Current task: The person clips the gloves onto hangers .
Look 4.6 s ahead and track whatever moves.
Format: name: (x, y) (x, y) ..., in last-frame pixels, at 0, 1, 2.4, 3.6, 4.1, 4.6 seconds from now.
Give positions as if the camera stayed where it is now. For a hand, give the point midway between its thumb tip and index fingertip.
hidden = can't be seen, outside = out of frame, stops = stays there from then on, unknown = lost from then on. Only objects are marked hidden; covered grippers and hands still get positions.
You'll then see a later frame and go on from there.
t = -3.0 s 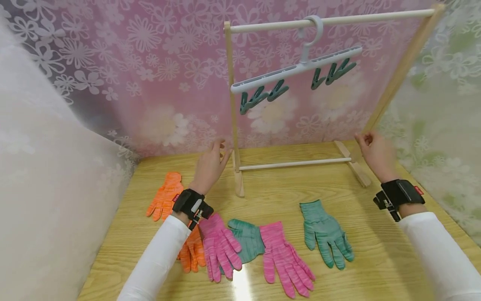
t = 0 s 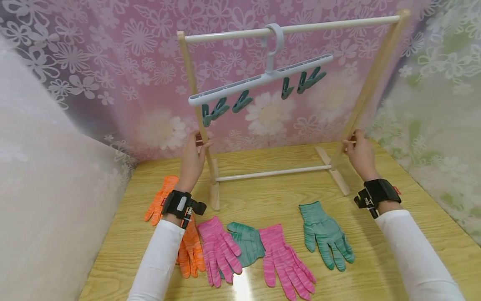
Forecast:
wooden rack with white rails: (280, 105) (265, 109) (257, 110) stops
pale gray hanger with green clips: (268, 77) (249, 81) (240, 84) stops
left hand: (212, 137) (195, 142) (187, 144) (185, 146) (184, 145) (184, 152)
right hand: (349, 139) (335, 141) (330, 142) (325, 142) (325, 142) (329, 141)

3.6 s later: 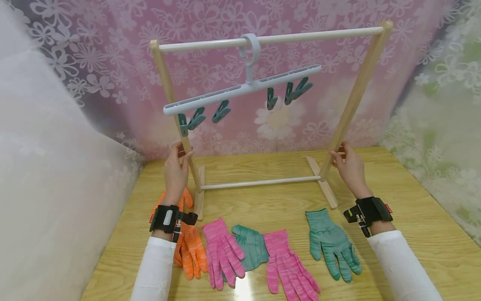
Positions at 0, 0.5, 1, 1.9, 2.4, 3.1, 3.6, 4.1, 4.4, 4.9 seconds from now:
left hand: (194, 147) (193, 146) (192, 153) (183, 179) (187, 197) (187, 201) (186, 211) (187, 220) (187, 221) (184, 205)
right hand: (335, 148) (335, 148) (340, 147) (283, 133) (241, 139) (201, 134) (188, 133) (190, 133) (197, 137) (203, 143)

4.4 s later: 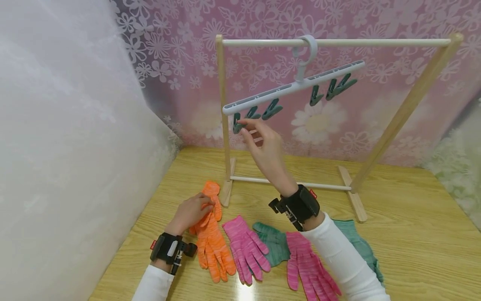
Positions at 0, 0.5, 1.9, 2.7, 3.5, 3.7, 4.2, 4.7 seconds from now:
orange knit glove: (211, 201) (211, 201) (212, 200) (218, 189) (240, 174) (242, 173) (248, 176) (248, 163)
left hand: (216, 206) (215, 191) (212, 186) (218, 171) (235, 159) (237, 160) (243, 159) (245, 154)
right hand: (244, 127) (248, 133) stops

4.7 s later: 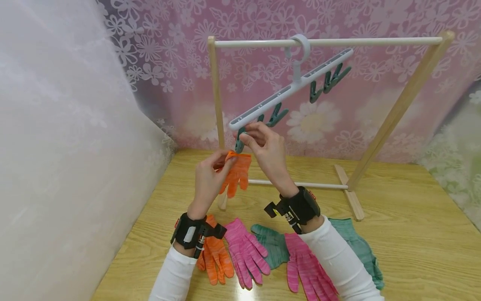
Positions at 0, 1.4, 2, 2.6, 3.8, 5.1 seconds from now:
orange knit glove: (238, 171) (239, 169) (238, 169) (234, 169) (221, 156) (236, 155)
left hand: (240, 156) (238, 148) (238, 147) (235, 148) (223, 141) (187, 160)
right hand: (245, 133) (244, 133) (246, 134) (247, 133) (256, 129) (254, 115)

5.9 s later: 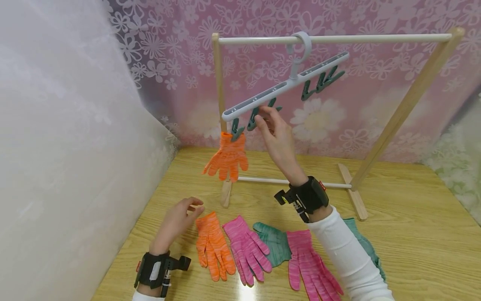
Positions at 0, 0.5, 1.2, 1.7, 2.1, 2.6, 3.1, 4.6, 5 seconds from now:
orange knit glove: (215, 246) (215, 246) (212, 234) (213, 210) (225, 203) (233, 201) (249, 182) (254, 157) (254, 158)
left hand: (207, 206) (205, 222) (205, 214) (213, 191) (228, 186) (237, 183) (253, 160) (252, 139) (251, 139)

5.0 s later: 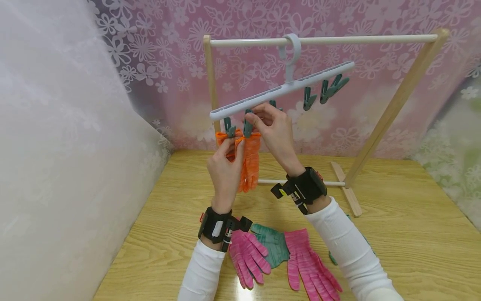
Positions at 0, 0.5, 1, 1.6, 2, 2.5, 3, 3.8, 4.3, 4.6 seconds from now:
orange knit glove: (250, 161) (251, 158) (249, 154) (249, 155) (246, 152) (249, 150) (243, 145) stops
left hand: (246, 140) (246, 137) (245, 133) (243, 134) (240, 138) (244, 145) (239, 152) (223, 159) (228, 176) (226, 192)
right hand: (250, 115) (250, 115) (249, 115) (253, 116) (259, 117) (264, 120) (271, 119) (276, 104) stops

